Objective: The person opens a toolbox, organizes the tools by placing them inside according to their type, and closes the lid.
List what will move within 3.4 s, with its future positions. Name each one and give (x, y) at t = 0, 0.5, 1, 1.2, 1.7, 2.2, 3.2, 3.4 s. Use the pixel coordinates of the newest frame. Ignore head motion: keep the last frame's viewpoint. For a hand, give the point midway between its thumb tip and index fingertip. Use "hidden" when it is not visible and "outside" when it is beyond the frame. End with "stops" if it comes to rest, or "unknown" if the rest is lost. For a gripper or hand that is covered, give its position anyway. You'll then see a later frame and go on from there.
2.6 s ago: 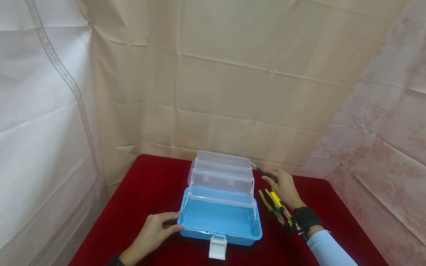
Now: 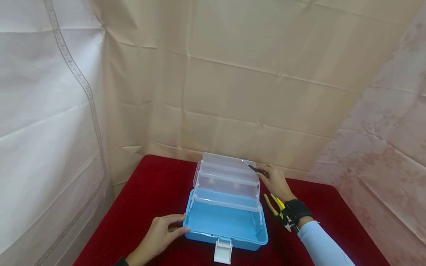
small black-handled screwdriver: (254, 168) (251, 168) (249, 167) (249, 166) (247, 166) (244, 165) stops
right hand: (257, 171) (253, 170) (251, 170) (251, 169) (249, 169) stops

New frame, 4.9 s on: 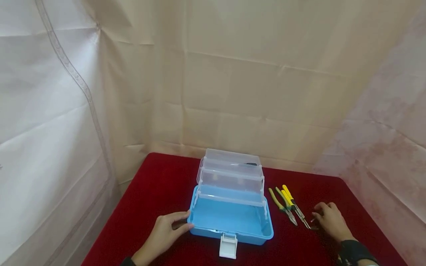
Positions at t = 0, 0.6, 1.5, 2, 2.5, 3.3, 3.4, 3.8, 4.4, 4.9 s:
small black-handled screwdriver: (316, 218) (318, 216) (320, 217) (319, 214) (317, 209) (310, 207) (310, 207) (306, 205) stops
right hand: (313, 213) (323, 218) (325, 223) (324, 220) (319, 214) (313, 211) (311, 210) (307, 209) stops

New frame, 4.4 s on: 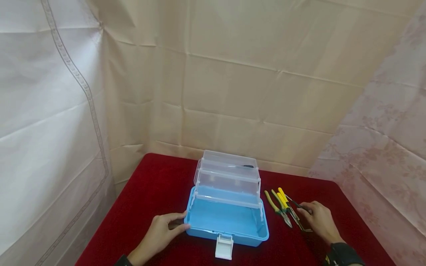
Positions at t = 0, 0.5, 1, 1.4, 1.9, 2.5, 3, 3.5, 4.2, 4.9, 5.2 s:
small black-handled screwdriver: (299, 205) (300, 205) (298, 204) (296, 202) (294, 199) (291, 195) (287, 192) (287, 190) (286, 187) (283, 184) (282, 182)
right hand: (299, 209) (300, 209) (297, 207) (296, 204) (295, 202) (292, 199) (289, 196) (288, 194) (287, 191) (284, 188) (283, 186)

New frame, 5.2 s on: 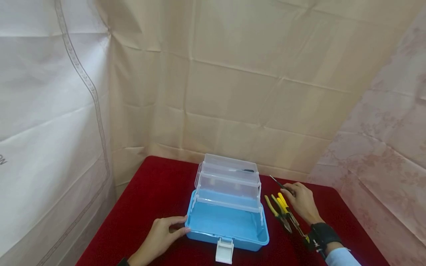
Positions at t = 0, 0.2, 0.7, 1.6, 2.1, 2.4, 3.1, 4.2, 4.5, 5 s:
small black-handled screwdriver: (282, 186) (280, 184) (277, 182) (270, 175) (269, 174) (267, 173) (262, 171) (256, 168) (253, 168) (248, 166)
right hand: (282, 190) (280, 188) (277, 186) (271, 179) (269, 177) (267, 175) (263, 174) (257, 170) (255, 170) (250, 170)

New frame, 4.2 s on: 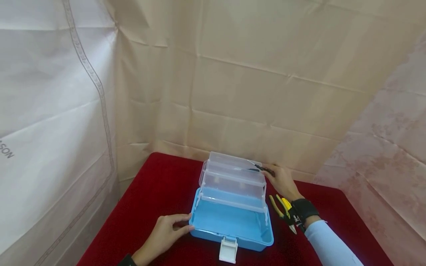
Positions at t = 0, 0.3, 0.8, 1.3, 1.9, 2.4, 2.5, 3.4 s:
small black-handled screwdriver: (262, 168) (259, 167) (254, 166) (249, 165) (246, 168) (245, 168) (245, 168) (247, 164)
right hand: (263, 169) (260, 169) (256, 169) (252, 169) (249, 170) (248, 169) (248, 169) (279, 182)

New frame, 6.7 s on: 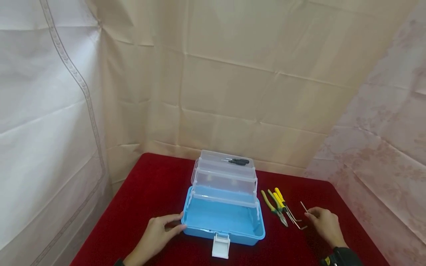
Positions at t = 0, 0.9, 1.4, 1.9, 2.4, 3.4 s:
L-shaped metal hex key: (306, 211) (301, 205) (297, 203) (293, 201) (290, 199) (286, 196)
right hand: (307, 214) (300, 206) (298, 205) (293, 203) (290, 200) (286, 197)

